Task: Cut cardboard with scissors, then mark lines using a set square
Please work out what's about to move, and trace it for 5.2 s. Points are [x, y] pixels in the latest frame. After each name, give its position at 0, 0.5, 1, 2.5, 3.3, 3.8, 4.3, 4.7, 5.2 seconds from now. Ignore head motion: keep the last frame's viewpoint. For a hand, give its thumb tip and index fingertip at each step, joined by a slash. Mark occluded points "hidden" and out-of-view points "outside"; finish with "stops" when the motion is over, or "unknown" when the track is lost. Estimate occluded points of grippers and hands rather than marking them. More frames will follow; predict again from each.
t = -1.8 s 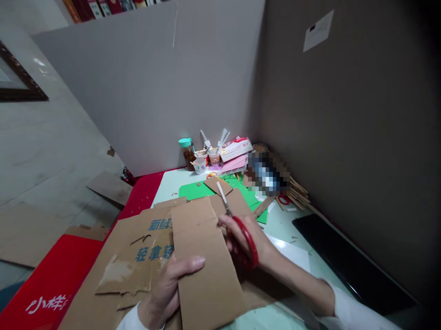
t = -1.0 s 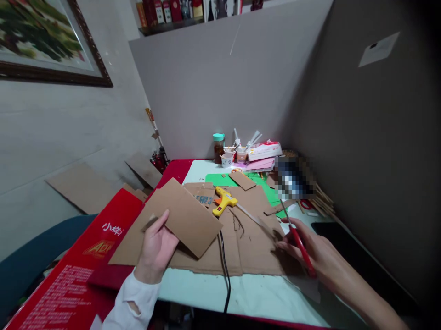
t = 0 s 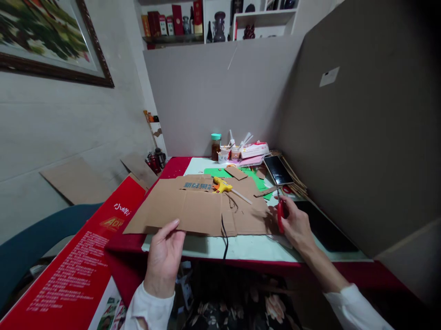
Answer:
large rectangular cardboard piece: [192, 206] [205, 209] [215, 194] [219, 193] [221, 194] [224, 200] [235, 161] [232, 176] [218, 175]
red-handled scissors: [280, 209] [275, 212] [266, 207] [252, 208] [253, 209] [267, 192] [271, 185] [266, 188] [260, 201]
right hand: [269, 206]/[274, 199] [264, 209]/[267, 204] [258, 202]/[252, 207] [245, 205]/[243, 214] [241, 202]/[244, 214] [255, 190]/[254, 187] [261, 184]/[262, 175] [252, 184]/[253, 185] [248, 200]/[247, 200]

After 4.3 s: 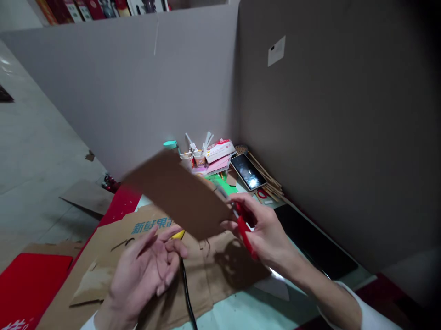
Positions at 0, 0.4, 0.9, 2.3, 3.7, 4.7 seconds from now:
large rectangular cardboard piece: [181, 194] [182, 219] [166, 216] [174, 229] stops
red-handled scissors: [239, 220] [233, 228] [230, 248] [232, 256] [230, 251] [226, 247]
left hand: [165, 229]/[180, 228] [203, 238]/[189, 217] [185, 225]/[174, 215] [197, 236]/[178, 225] [200, 244]/[181, 229] [201, 245]/[180, 229]
right hand: [225, 222]/[224, 205] [210, 235]/[216, 221] [211, 259]/[213, 247] [213, 250]/[231, 268] [208, 261]/[215, 224] [207, 246]/[207, 214]

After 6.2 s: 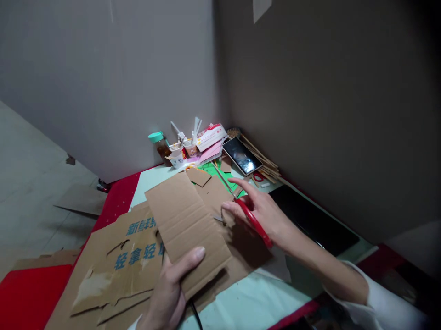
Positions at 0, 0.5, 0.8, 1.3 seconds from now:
large rectangular cardboard piece: [186, 229] [131, 227] [144, 260] [148, 270]
red-handled scissors: [243, 206] [246, 205] [238, 194] [227, 191]
left hand: [202, 247]/[182, 226] [131, 265]/[135, 237] [106, 293]/[127, 253] [120, 290]/[141, 254]
right hand: [221, 205]/[224, 184] [249, 213]/[238, 200] [246, 206]/[238, 187] [227, 201]/[225, 188]

